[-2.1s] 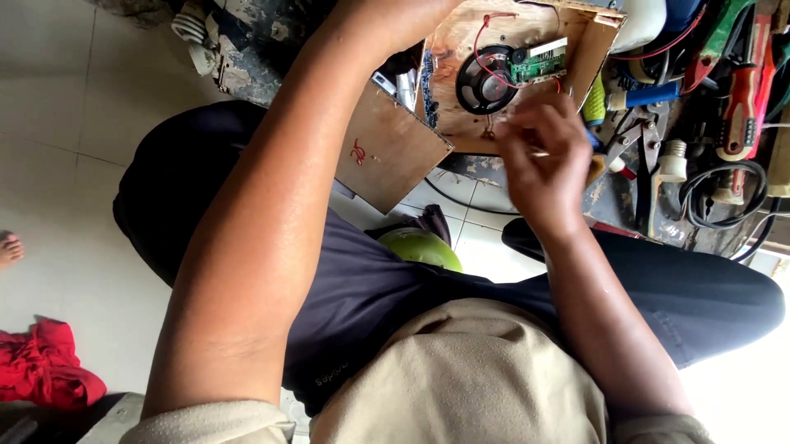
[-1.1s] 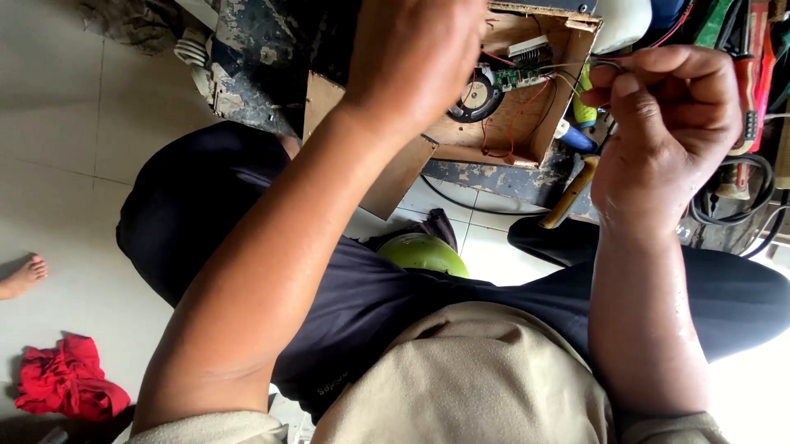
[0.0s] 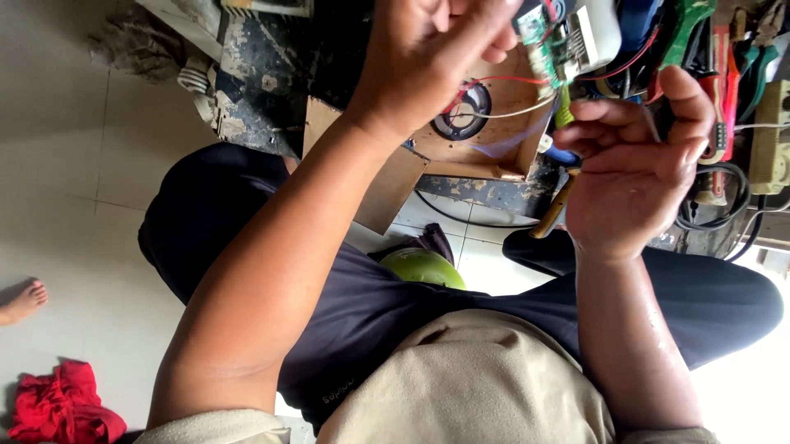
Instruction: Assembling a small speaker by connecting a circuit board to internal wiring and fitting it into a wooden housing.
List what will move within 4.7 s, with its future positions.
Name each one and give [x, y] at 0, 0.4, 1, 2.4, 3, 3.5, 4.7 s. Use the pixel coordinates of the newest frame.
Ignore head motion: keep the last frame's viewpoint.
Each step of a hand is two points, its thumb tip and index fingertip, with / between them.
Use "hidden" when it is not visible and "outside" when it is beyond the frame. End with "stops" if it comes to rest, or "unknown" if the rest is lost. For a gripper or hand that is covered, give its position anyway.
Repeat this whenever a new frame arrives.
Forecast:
green circuit board with red and black leads: [549, 52] [560, 81] [570, 75] [594, 4] [566, 45] [557, 34] [521, 12]
left hand: outside/[503, 29] [518, 6]/[536, 8] [534, 37]/[568, 1] [548, 75]/[563, 56] [551, 81]/[555, 78] [556, 80]/[557, 33] [567, 39]/outside
right hand: [696, 140]/[660, 78] [557, 133]/[555, 83] [603, 73]/[615, 37] [596, 52]/outside [600, 66]/[632, 18] [595, 61]/[608, 11] [551, 37]/[555, 46]

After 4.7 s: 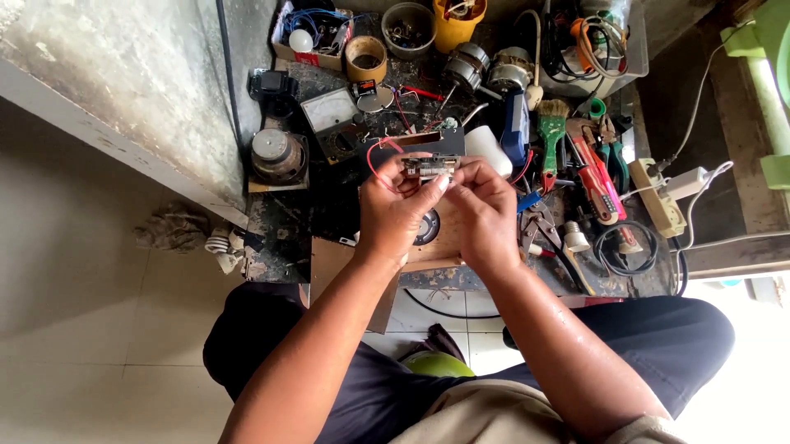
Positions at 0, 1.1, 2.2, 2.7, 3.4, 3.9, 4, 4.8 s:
green circuit board with red and black leads: [430, 166] [443, 176] [430, 189] [431, 192] [423, 202] [343, 151] [314, 141] [324, 146]
thin speaker wire with white connector: hidden hidden hidden hidden [445, 213] [464, 202] [460, 197] [469, 247]
left hand: [452, 177]/[435, 155] [451, 189]/[450, 175] [434, 178]/[435, 170] [448, 191]/[446, 187] [427, 183]/[433, 195] [332, 131]/[357, 127] [292, 124]/[326, 114] [312, 128]/[334, 120]
right hand: [444, 178]/[446, 182] [451, 190]/[452, 190] [439, 198]/[442, 198] [443, 199]/[442, 204] [444, 212]/[442, 214] [484, 188]/[485, 191] [498, 188]/[501, 191] [499, 230]/[502, 234]

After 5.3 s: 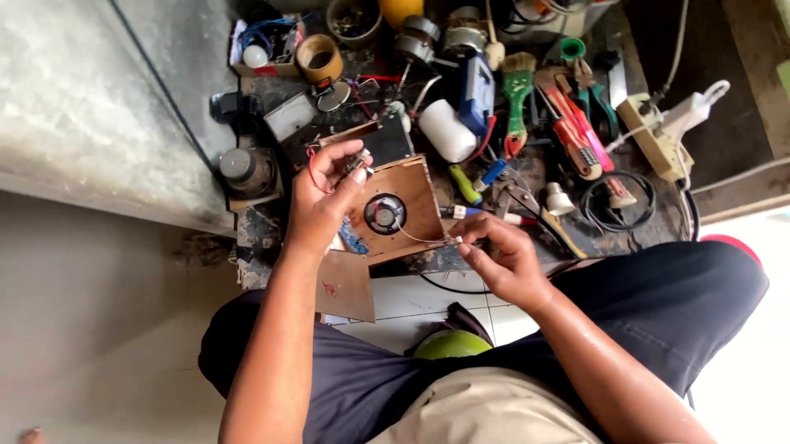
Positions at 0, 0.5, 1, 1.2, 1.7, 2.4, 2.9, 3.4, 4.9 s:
green circuit board with red and black leads: [354, 165] [400, 144] [449, 189] [452, 196] [460, 212] [460, 212] [460, 212] hidden hidden
thin speaker wire with white connector: [428, 241] [449, 254] [447, 251] [452, 248] [458, 253] hidden hidden [345, 248] [321, 251]
left hand: [364, 171]/[359, 143] [420, 143]/[413, 127] [478, 177]/[463, 167] [492, 193]/[470, 175] [411, 196]/[413, 185] [394, 262]/[395, 246] [358, 246]/[360, 223] [321, 231]/[319, 208] [283, 219]/[258, 193]
right hand: [455, 245]/[461, 245] [472, 260]/[476, 262] [469, 258]/[471, 258] [469, 252]/[472, 253] [489, 241]/[493, 242] [380, 312]/[375, 311] [378, 295]/[379, 285] [404, 209]/[391, 202] [413, 207]/[407, 213]

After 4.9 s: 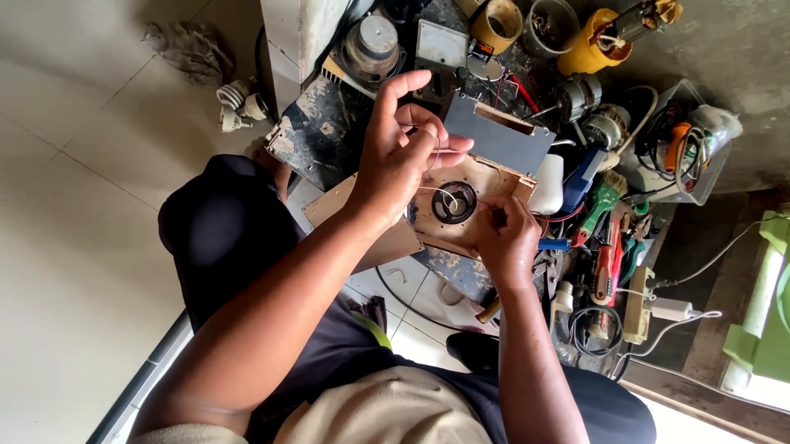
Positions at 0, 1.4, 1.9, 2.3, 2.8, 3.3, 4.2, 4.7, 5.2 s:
thin speaker wire with white connector: [434, 189] [473, 197] [479, 196] stops
left hand: [435, 128]/[430, 80] [455, 194]/[450, 197] [456, 201]/[461, 204] [457, 194]/[468, 201] [463, 192]/[471, 198] stops

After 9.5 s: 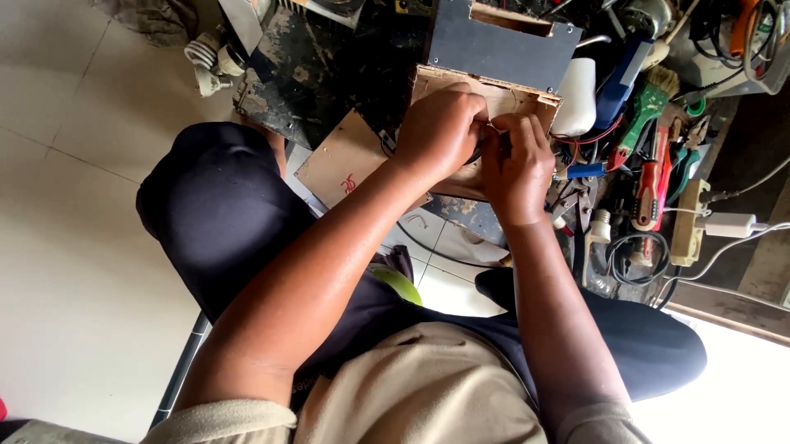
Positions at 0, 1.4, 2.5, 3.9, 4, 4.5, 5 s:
thin speaker wire with white connector: [491, 126] hidden hidden hidden hidden [427, 193] [493, 177]
left hand: [473, 124]/[478, 128] [467, 114]/[477, 125] [469, 109]/[473, 118] [445, 95]/[454, 72] [440, 95]/[446, 74] [417, 129]/[415, 110] [419, 139]/[412, 111]
right hand: [496, 130]/[496, 125] [488, 128]/[500, 109] [482, 125]/[476, 121] [493, 161]/[497, 130] [481, 181]/[484, 163] [435, 203]/[438, 200] [491, 191]/[482, 191]

